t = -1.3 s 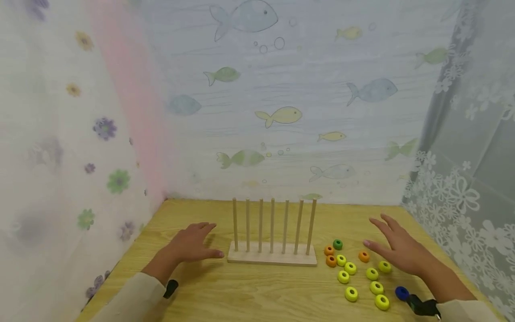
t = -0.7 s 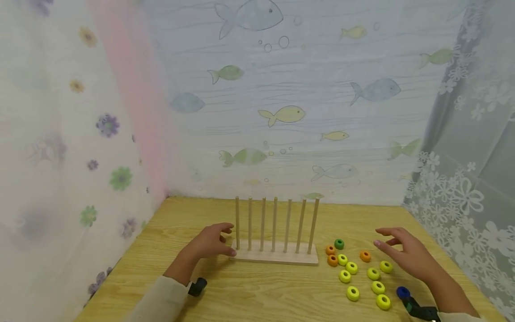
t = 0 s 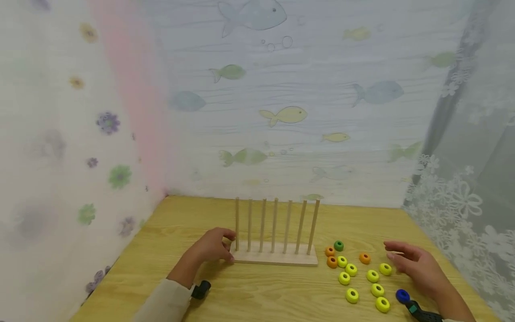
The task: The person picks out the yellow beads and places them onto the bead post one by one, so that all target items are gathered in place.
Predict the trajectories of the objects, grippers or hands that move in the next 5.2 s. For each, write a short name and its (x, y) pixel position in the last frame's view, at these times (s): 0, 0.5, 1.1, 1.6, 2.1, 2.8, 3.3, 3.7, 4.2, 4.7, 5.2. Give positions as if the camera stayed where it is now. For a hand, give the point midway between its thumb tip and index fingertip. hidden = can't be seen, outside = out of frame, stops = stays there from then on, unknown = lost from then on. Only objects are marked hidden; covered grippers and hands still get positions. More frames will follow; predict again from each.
yellow bead: (385, 269) (385, 269) (385, 269) (385, 268) (385, 267) (381, 260) (376, 248) (373, 238) (364, 231) (352, 220) (343, 214)
right hand: (383, 247) (382, 257) (378, 262) (378, 265) (380, 265) (376, 258) (371, 245) (368, 236) (360, 229) (348, 220) (338, 215)

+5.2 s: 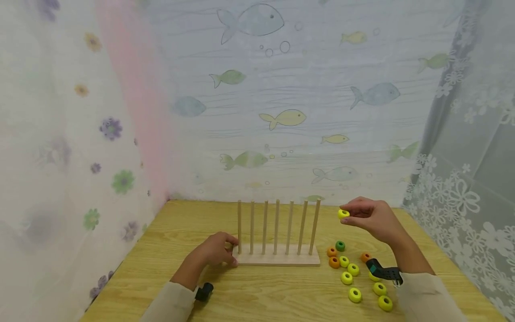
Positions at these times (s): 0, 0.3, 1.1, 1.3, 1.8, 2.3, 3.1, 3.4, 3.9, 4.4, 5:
yellow bead: (344, 214) (339, 212) (328, 205) (325, 204) (316, 199) (304, 198) (280, 195) (272, 195) (261, 193) (251, 194) (243, 194)
right hand: (339, 215) (336, 212) (326, 205) (324, 205) (315, 201) (303, 200) (279, 197) (272, 197) (260, 195) (250, 195) (242, 196)

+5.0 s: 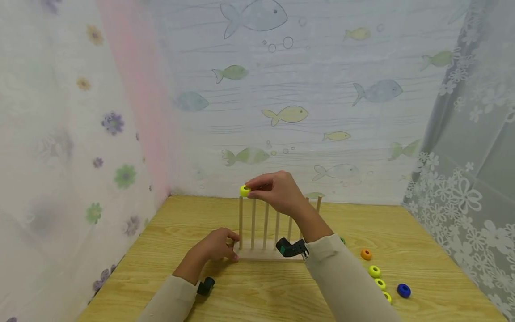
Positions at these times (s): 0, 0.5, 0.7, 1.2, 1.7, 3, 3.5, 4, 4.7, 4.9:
yellow bead: (245, 191) (242, 194) (242, 194) (241, 194) (241, 195) (241, 247) stops
right hand: (244, 192) (242, 195) (242, 195) (241, 195) (241, 196) (242, 198) (241, 197) (245, 193) (260, 199) (265, 201)

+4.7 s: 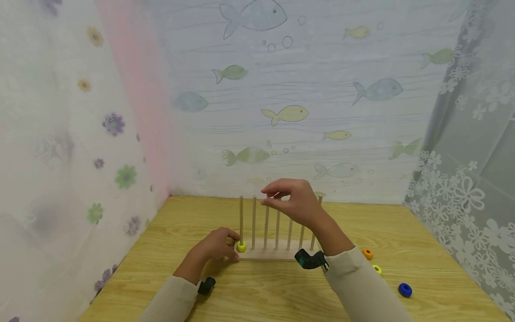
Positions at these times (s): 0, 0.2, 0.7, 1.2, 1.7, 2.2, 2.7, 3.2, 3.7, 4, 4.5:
right hand: (260, 199) (264, 201) (277, 209) (294, 217) (306, 224) (324, 232) (334, 241) (339, 247) (339, 251) stops

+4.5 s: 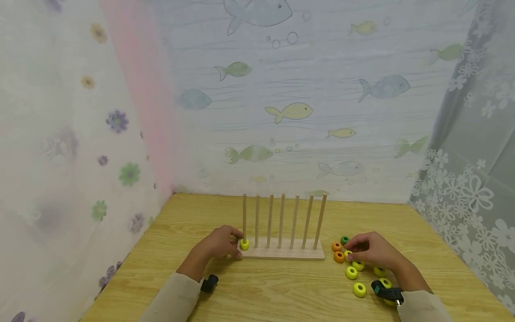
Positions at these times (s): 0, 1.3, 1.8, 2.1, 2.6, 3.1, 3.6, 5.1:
yellow bead: (348, 255) (346, 248) (343, 245) (343, 238) (340, 227) (336, 220) (328, 212) (311, 191)
right hand: (343, 252) (343, 245) (340, 243) (338, 236) (335, 229) (331, 221) (326, 213) (308, 194)

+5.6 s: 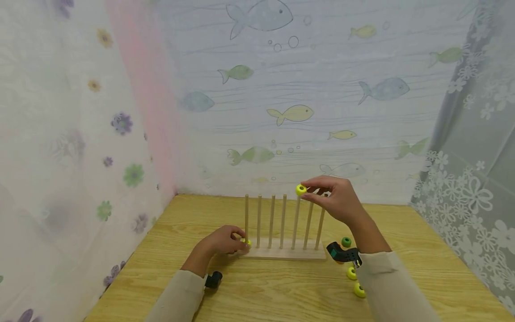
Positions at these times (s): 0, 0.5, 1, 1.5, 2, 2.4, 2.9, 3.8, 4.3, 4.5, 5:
yellow bead: (301, 190) (290, 189) (280, 187) (269, 188) (260, 188) (252, 190) (250, 191) (247, 191) stops
right hand: (300, 191) (288, 191) (278, 190) (268, 190) (258, 190) (251, 191) (249, 191) (248, 192) stops

